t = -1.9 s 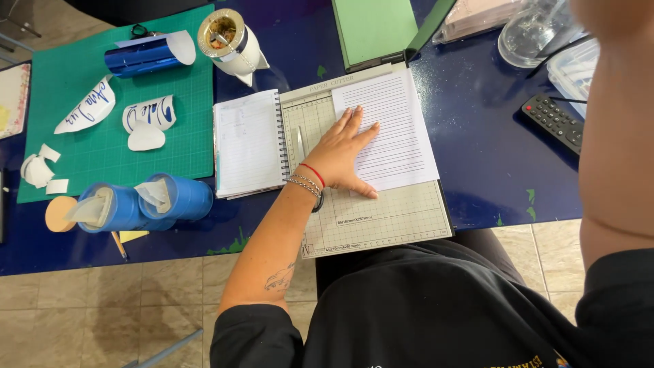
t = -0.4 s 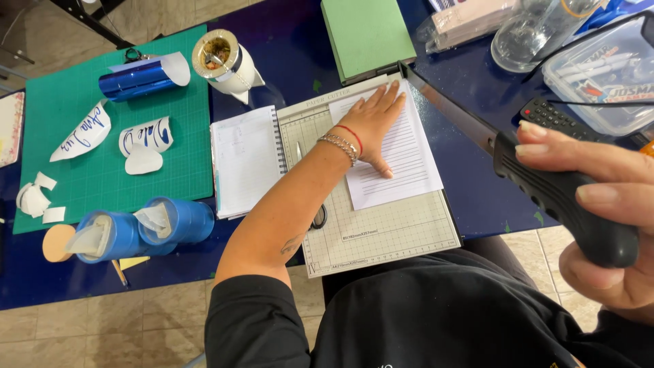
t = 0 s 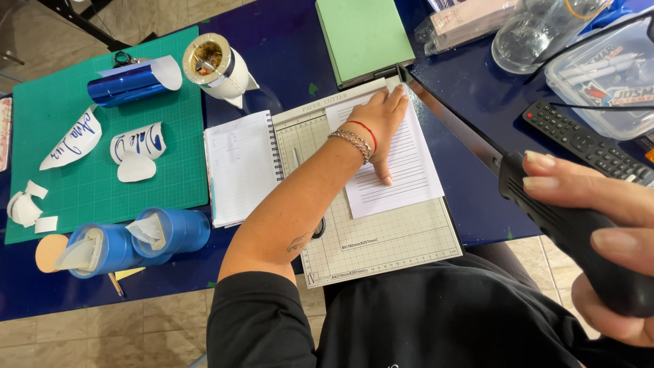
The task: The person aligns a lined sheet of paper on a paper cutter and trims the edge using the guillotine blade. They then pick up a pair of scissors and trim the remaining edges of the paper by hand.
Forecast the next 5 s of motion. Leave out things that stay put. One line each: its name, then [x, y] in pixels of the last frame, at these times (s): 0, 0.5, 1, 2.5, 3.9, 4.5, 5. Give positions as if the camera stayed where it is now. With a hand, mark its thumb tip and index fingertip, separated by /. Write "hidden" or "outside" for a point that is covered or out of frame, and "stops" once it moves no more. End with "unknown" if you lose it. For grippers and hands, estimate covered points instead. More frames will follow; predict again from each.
guillotine blade arm with black handle: [501, 167] [494, 192] [485, 219] [521, 208] [522, 169] [492, 221] [481, 229]
left hand: [389, 191]/[404, 100] [387, 191]/[405, 94] [389, 189]/[407, 94] [391, 184]/[411, 89] [419, 172]/[404, 107] [436, 176]/[409, 99] [441, 177]/[411, 104]
right hand: [592, 265]/[590, 203] [568, 294]/[591, 283] [543, 333]/[554, 306] [546, 322]/[609, 324] [576, 303]/[597, 235] [526, 307]/[532, 273] [518, 307]/[514, 268]

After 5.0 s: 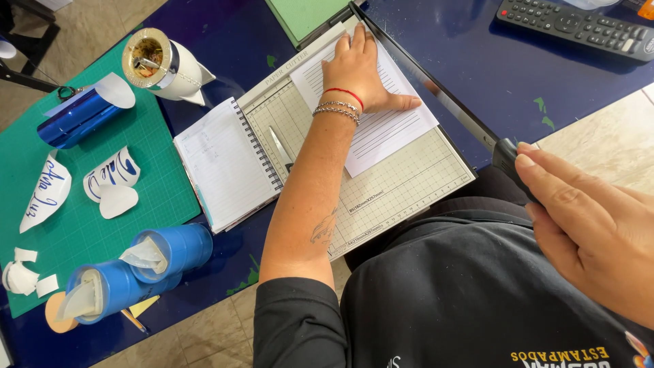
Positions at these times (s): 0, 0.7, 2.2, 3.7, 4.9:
lined white paper: [366, 109] [363, 110] [357, 100] [349, 103] [385, 87]
guillotine blade arm with black handle: [475, 128] [444, 124] hidden outside outside
left hand: [422, 105]/[369, 39] [422, 105]/[368, 33] [411, 107]/[359, 35] [372, 89]/[335, 52] [343, 108]/[273, 77]
right hand: [538, 201]/[523, 158] [509, 227]/[497, 187] unknown

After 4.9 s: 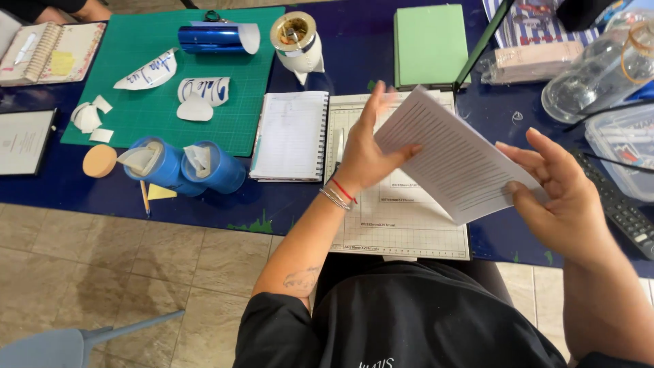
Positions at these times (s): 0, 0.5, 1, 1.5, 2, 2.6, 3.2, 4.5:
lined white paper: [458, 155] [447, 167] [440, 171] [438, 178] [438, 187] [435, 190] [434, 190] [442, 190]
left hand: [419, 151]/[388, 103] [384, 186]/[384, 179] [388, 186]/[389, 179] [382, 188]/[387, 184] [383, 192]/[389, 186] [381, 190]/[388, 188] [381, 189]/[388, 180] [382, 208]/[392, 189]
right hand: [513, 188]/[531, 136] [485, 170]/[495, 156] [464, 170]/[473, 166] [467, 183]/[479, 162] [470, 190]/[479, 165] [468, 193]/[479, 169] [466, 195]/[475, 169] [459, 198]/[466, 172]

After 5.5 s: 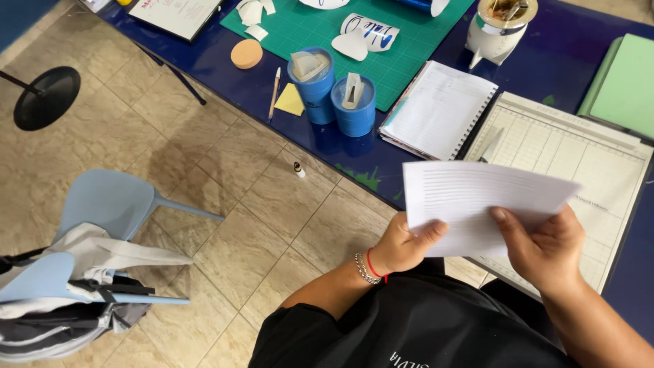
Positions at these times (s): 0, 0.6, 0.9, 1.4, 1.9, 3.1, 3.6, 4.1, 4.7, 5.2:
lined white paper: [482, 208] [388, 158] [414, 167] [460, 170] [523, 203] [544, 212] [540, 211] [538, 208] [534, 208] [531, 207]
black-handled scissors: [486, 154] [485, 168] [536, 199] [567, 230] [629, 274] [592, 307] [590, 306] [589, 307] stops
left hand: [442, 227]/[451, 208] [368, 175]/[380, 165] [392, 187]/[400, 166] [436, 190]/[445, 172] [487, 210]/[498, 192] [514, 219]/[517, 197] [510, 220]/[514, 197] [508, 219]/[511, 196] [506, 218]/[510, 200] [503, 219]/[506, 202]
right hand: [500, 213]/[516, 198] [460, 199]/[458, 183] [529, 222]/[528, 196] [601, 271]/[605, 261] [609, 303]/[616, 273] [573, 330]/[568, 305] [570, 327]/[567, 306] [569, 329]/[566, 308] [567, 325]/[565, 309] [566, 323]/[564, 313]

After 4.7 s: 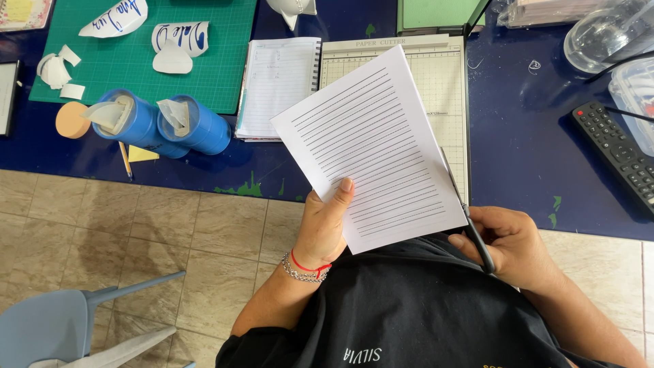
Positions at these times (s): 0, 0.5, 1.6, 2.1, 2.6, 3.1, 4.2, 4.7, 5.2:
lined white paper: [371, 153] [370, 154] [379, 159] [384, 162] [384, 162] [383, 163] [393, 170] stops
black-handled scissors: [465, 210] [465, 209] [466, 209] [464, 202] [463, 201] [462, 202] [464, 197] stops
left hand: [348, 179]/[353, 155] [348, 180]/[352, 157] [353, 182]/[357, 156] [357, 185]/[361, 159] [357, 185]/[362, 159] [356, 186]/[362, 160] [365, 191]/[371, 165] stops
right hand: [453, 239]/[449, 224] [451, 238]/[450, 227] [450, 239]/[446, 222] [448, 238]/[442, 211] [446, 234]/[445, 212] [446, 233]/[446, 216] [445, 227]/[444, 203] stops

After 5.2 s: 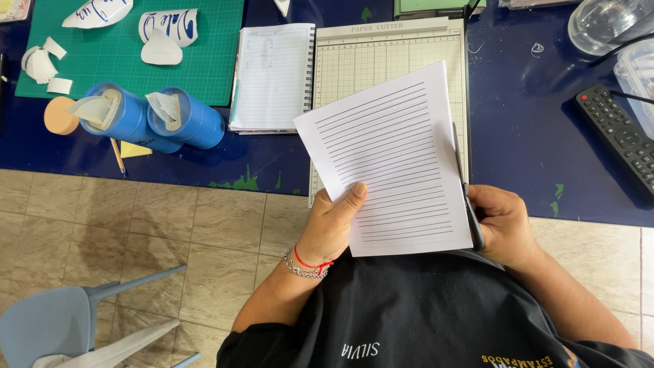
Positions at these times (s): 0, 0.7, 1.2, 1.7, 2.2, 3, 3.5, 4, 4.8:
lined white paper: [391, 164] [397, 169] [396, 169] [397, 169] [400, 173] [401, 176] [402, 177] [402, 177] [406, 182]
black-handled scissors: [466, 188] [467, 185] [465, 184] [466, 183] [469, 178] [469, 178] [470, 173] [469, 172] [470, 166]
left hand: [363, 186]/[370, 161] [364, 180]/[377, 177] [365, 179]/[378, 175] [365, 178]/[379, 176] [373, 183]/[386, 176] [372, 185]/[386, 178] [373, 186]/[385, 180] [375, 185]/[388, 178] [378, 188]/[391, 182]
right hand: [447, 216]/[447, 198] [440, 217]/[445, 194] [440, 215]/[445, 197] [440, 212]/[446, 196] [440, 206]/[446, 190] [441, 204]/[449, 192] [442, 202]/[448, 186] [442, 200]/[448, 186] [440, 192]/[446, 181]

